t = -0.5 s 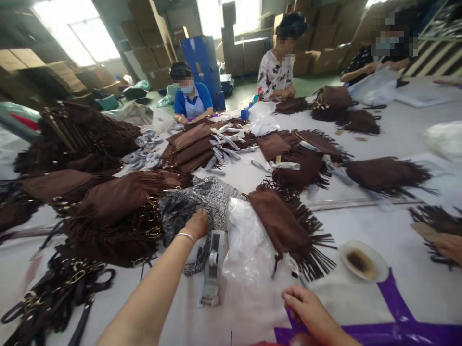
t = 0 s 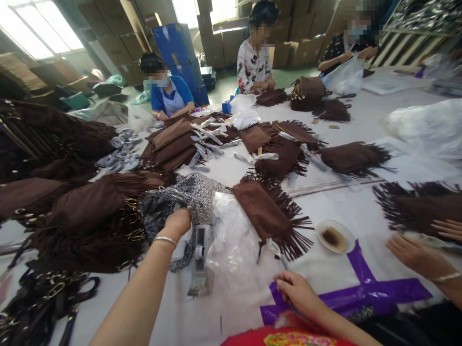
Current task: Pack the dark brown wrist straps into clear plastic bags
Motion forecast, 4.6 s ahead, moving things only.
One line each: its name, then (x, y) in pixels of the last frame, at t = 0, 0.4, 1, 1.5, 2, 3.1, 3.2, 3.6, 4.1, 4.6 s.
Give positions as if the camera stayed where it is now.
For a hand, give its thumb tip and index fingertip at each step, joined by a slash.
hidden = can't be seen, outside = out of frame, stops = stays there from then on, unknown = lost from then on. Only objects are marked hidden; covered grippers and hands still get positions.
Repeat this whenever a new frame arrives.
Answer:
wrist strap in clear plastic sleeve: hidden hidden hidden hidden hidden (312, 319) (311, 315) (302, 312) (293, 310) (310, 312)
right hand: (277, 283)/(274, 283) (261, 270)/(260, 274) (259, 277)/(260, 244) (263, 288)/(254, 256) (264, 304)/(252, 290) (284, 276)/(290, 284) (286, 273)/(293, 281) unknown

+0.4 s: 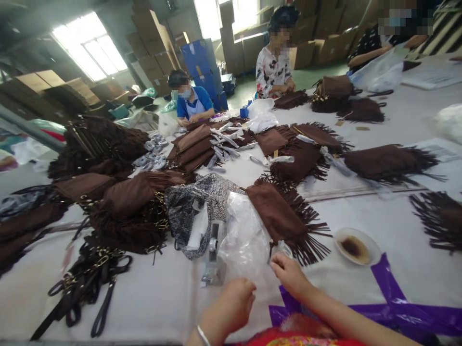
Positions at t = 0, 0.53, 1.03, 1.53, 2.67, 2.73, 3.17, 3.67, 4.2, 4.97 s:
wrist strap in clear plastic sleeve: hidden hidden hidden hidden (316, 315) (316, 312) (307, 309) (299, 307) (316, 311) (311, 306)
left hand: (253, 289)/(256, 290) (244, 248)/(246, 244) (249, 248)/(245, 240) (251, 253)/(247, 250) (300, 303)/(307, 308) (304, 299)/(313, 308) (283, 269)/(278, 264) unknown
right hand: (269, 266)/(268, 269) (267, 272)/(270, 243) (270, 282)/(263, 253) (270, 298)/(260, 284) (291, 273)/(297, 282) (294, 271)/(301, 280) unknown

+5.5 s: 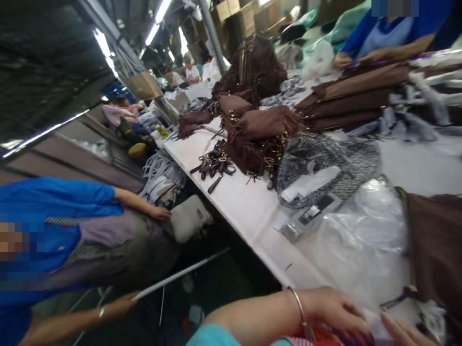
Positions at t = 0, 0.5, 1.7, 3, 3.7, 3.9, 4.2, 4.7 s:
white tissue paper piece: (432, 319) (432, 319) (432, 319) (458, 316) (456, 313) (452, 312) (443, 310) (439, 303)
white tissue paper piece: (377, 325) hidden (409, 324) (444, 336) (437, 325) (437, 325) (430, 321) (416, 308)
left hand: (371, 338)/(368, 337) outside (432, 345)/outside outside/(434, 304) outside/(428, 299) outside/(423, 298) (455, 309)/(415, 296) (445, 296)/(414, 294)

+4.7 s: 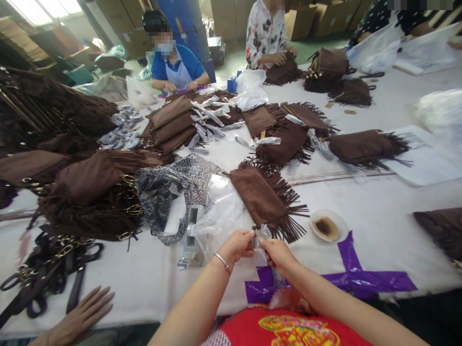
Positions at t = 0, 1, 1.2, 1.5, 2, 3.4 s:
white tissue paper piece: (258, 250) (253, 240) (253, 238) (252, 235) (250, 228) hidden

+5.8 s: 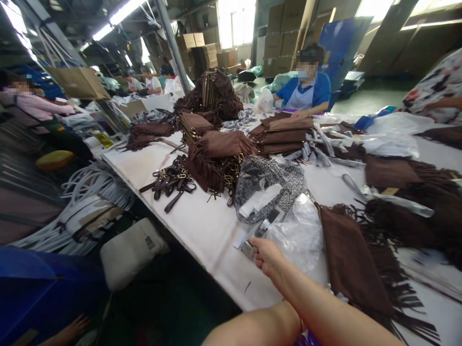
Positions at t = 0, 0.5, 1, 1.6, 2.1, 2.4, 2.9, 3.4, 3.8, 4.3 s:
white tissue paper piece: hidden hidden hidden (335, 289) (337, 292) (338, 294) (339, 297) (336, 291) (344, 296) (338, 289)
right hand: (249, 238)/(254, 243) (242, 253)/(245, 257) (331, 286)/(327, 294) (339, 290)/(343, 303) (331, 286)/(341, 298) (332, 288)/(344, 300) (340, 300)/(349, 306) (340, 297)/(335, 296) (349, 299)/(346, 305) (335, 284)/(337, 297)

